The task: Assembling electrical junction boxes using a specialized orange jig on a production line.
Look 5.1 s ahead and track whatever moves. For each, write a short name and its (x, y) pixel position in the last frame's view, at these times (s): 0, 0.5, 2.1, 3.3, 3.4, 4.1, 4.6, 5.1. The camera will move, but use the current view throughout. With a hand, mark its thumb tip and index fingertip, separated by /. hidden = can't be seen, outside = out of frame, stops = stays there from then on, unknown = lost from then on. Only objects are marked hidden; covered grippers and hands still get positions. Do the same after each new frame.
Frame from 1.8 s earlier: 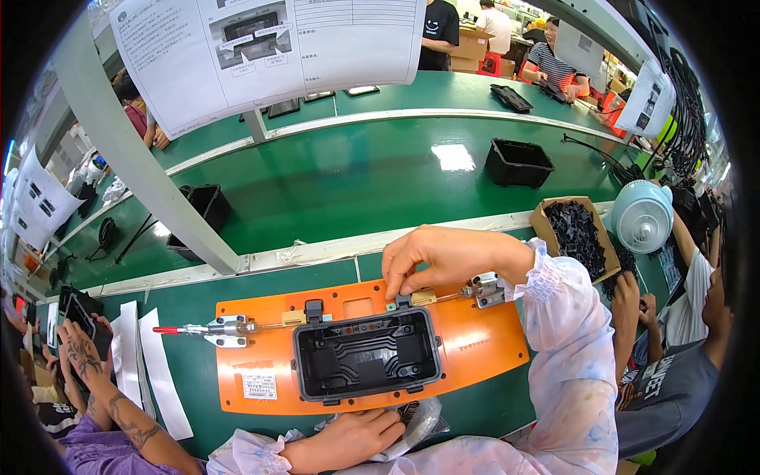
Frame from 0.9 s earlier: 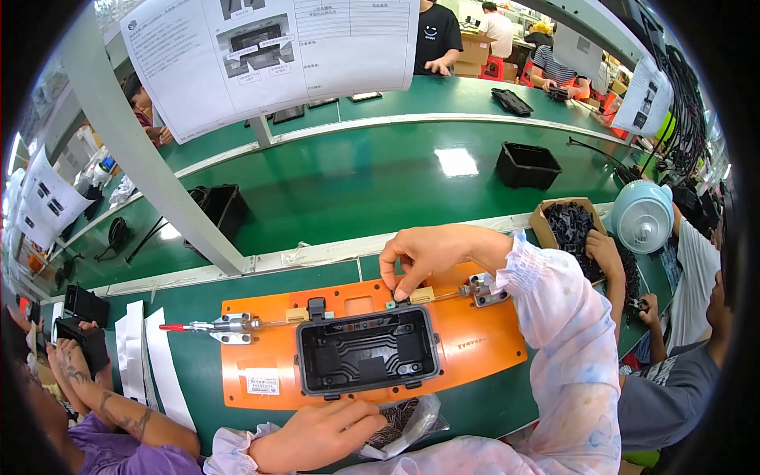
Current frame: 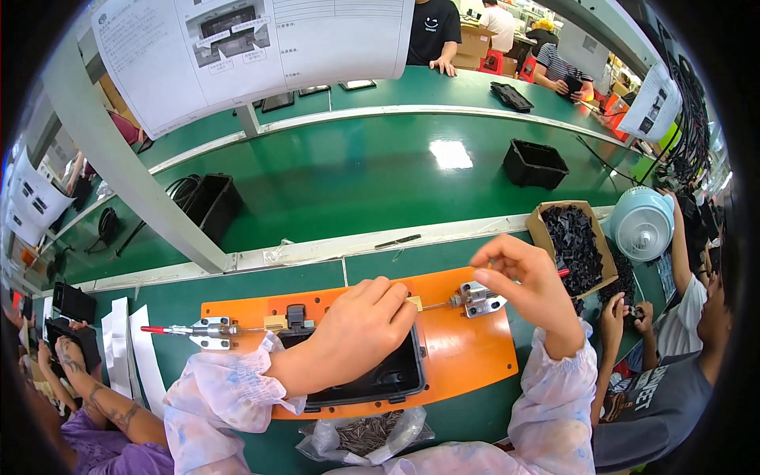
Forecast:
black plastic junction box: (370, 366) (370, 366) (370, 366) (370, 366) (370, 366) (370, 366) (370, 366) (351, 354)
black plastic junction box: (211, 208) (211, 208) (211, 208) (211, 208) (211, 208) (211, 208) (211, 208) (277, 191)
red-handled toggle clamp: (483, 297) (490, 293) (447, 302) (462, 295) (462, 295) (462, 300) (500, 285) (489, 298)
red-handled toggle clamp: (204, 331) (204, 331) (204, 331) (207, 330) (214, 331) (239, 329) (217, 327) (201, 327)
left hand: (392, 326)/(398, 312) (381, 328)/(384, 302) (374, 356)/(390, 307) (143, 305)/(148, 277) (169, 306)/(173, 277) (238, 315)/(240, 283) (147, 315)/(137, 307) (295, 215)/(283, 210)
right hand: (476, 278)/(476, 267) (543, 284)/(544, 279) (437, 300)/(432, 275) (339, 353)/(309, 327) (341, 353)/(312, 326) (455, 268)/(448, 251) (561, 246)/(563, 245) (371, 403)/(364, 388)

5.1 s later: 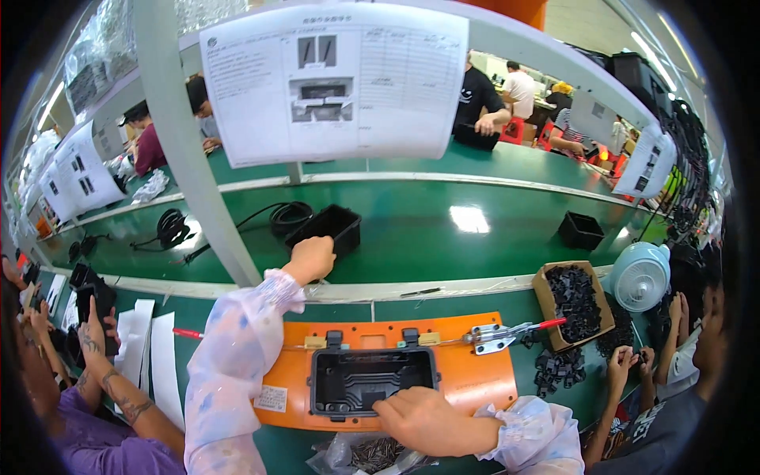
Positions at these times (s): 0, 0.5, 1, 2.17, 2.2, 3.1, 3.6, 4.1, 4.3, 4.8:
black plastic junction box: (374, 381) (456, 242) (427, 228) (490, 230) stops
black plastic junction box: (325, 234) (277, 264) (378, 368) (378, 382) stops
small black latch clip: (410, 336) (488, 206) (450, 201) (502, 208) stops
small black latch clip: hidden hidden hidden hidden hidden hidden hidden hidden (525, 383) (550, 362)
left hand: (333, 258)/(323, 253) (263, 316)/(259, 299) (351, 422)/(360, 403) outside/(384, 469) outside/(383, 467) (372, 470)/(374, 464) (304, 351)/(307, 339) (363, 343)/(370, 331) (429, 335)/(431, 329) (423, 343)/(426, 338)
right hand: (387, 425)/(383, 411) (471, 263)/(469, 254) (438, 234)/(438, 218) (531, 342)/(532, 328) (531, 344)/(533, 331) (518, 376)/(521, 370) (522, 383)/(524, 374) (517, 389)/(524, 376) (522, 378)/(529, 372) (553, 349)/(548, 332)

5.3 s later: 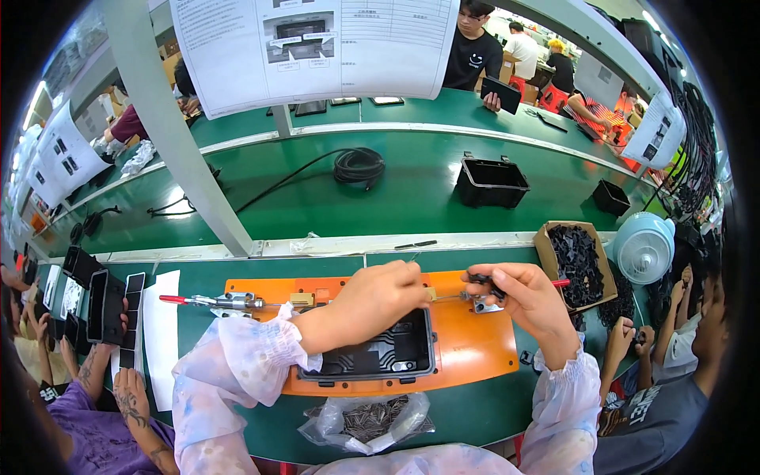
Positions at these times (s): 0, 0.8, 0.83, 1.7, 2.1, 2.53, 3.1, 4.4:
small black latch clip: (495, 289) (325, 294) stops
small black latch clip: (479, 280) hidden hidden (409, 258) (426, 271) (408, 283) (408, 282) hidden
left hand: (412, 308)/(423, 295) (294, 301)/(297, 285) (297, 305)/(300, 287) (309, 324)/(329, 307) (306, 327)/(326, 308) (350, 324)/(374, 304) (381, 323)/(412, 304) (412, 325)/(415, 314)
right hand: (493, 273)/(472, 269) (336, 291)/(330, 287) (336, 292)/(330, 288) (423, 275)/(407, 249) (429, 282)/(418, 276) (411, 294)/(390, 280) (424, 292)/(399, 272) (472, 296)/(460, 275)

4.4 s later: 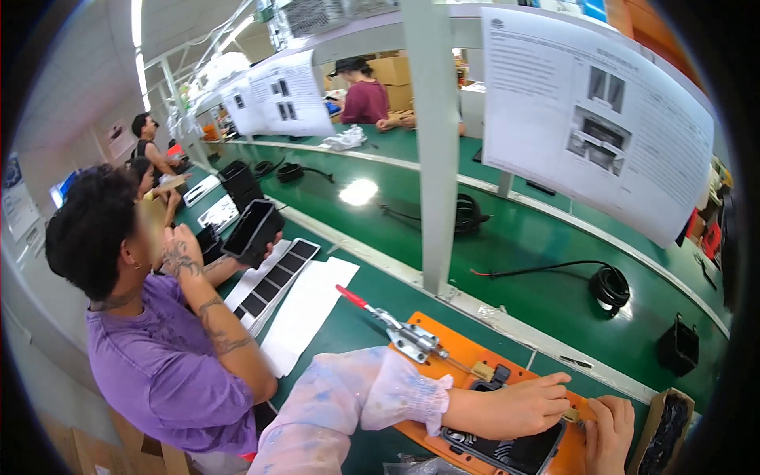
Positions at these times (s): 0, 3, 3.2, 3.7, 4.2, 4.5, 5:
black plastic junction box: (508, 442) (508, 442) (508, 442) (514, 414) (622, 315) (602, 308) (614, 315)
red-handled toggle clamp: (406, 336) (417, 320) (401, 328) stops
left hand: (538, 423)/(545, 415) (352, 267)/(355, 264) (342, 281)/(335, 263) (433, 449)/(449, 445) outside outside outside
right hand: (591, 420)/(595, 398) (642, 429)/(656, 414) (524, 465)/(538, 436) (502, 457)/(501, 449) (632, 333)/(635, 321) (610, 326)/(612, 317) (637, 390)/(645, 370)

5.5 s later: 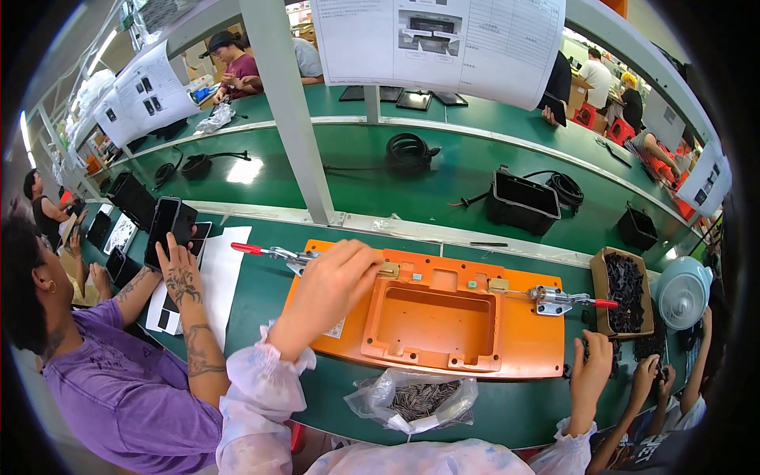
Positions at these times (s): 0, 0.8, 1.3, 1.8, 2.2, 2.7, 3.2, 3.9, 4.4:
small black latch clip: hidden hidden hidden hidden hidden (546, 320) (596, 335) (501, 331) (506, 322)
left hand: (372, 271)/(374, 259) (381, 283)/(400, 270) (479, 292)/(489, 286) (463, 302)/(492, 282) (453, 371)/(490, 352) (424, 409)/(425, 405) (427, 408)/(437, 400) (430, 406)/(442, 394) (432, 402)/(442, 393)
right hand: (581, 343)/(586, 335) (555, 366)/(564, 350) (572, 357)/(582, 348) (551, 365)/(559, 360) (551, 334)/(555, 321) (541, 329)/(544, 319) (601, 330)/(594, 325) (501, 313)/(496, 313) (509, 310)/(497, 316)

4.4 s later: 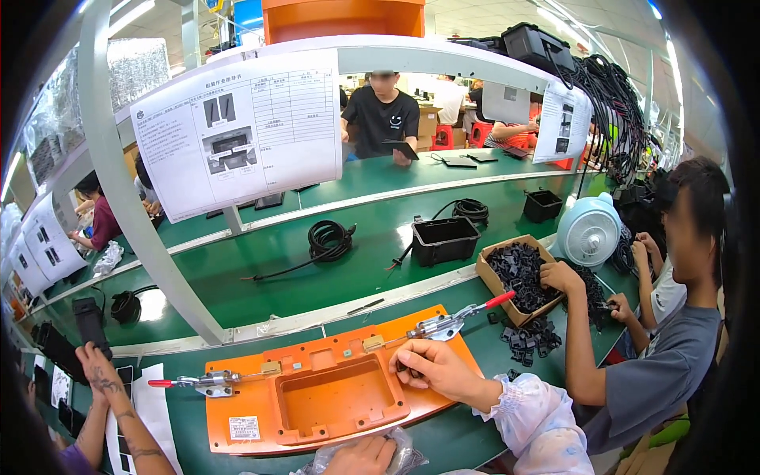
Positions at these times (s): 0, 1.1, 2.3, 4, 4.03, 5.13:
small black latch clip: (404, 367) (404, 362) (398, 369) (394, 377) (393, 378) (399, 372)
right hand: (400, 356)/(393, 366) (402, 369)/(389, 355) (400, 375)/(382, 354) (395, 384)/(376, 375) (395, 382)/(376, 373) (402, 374)/(387, 368)

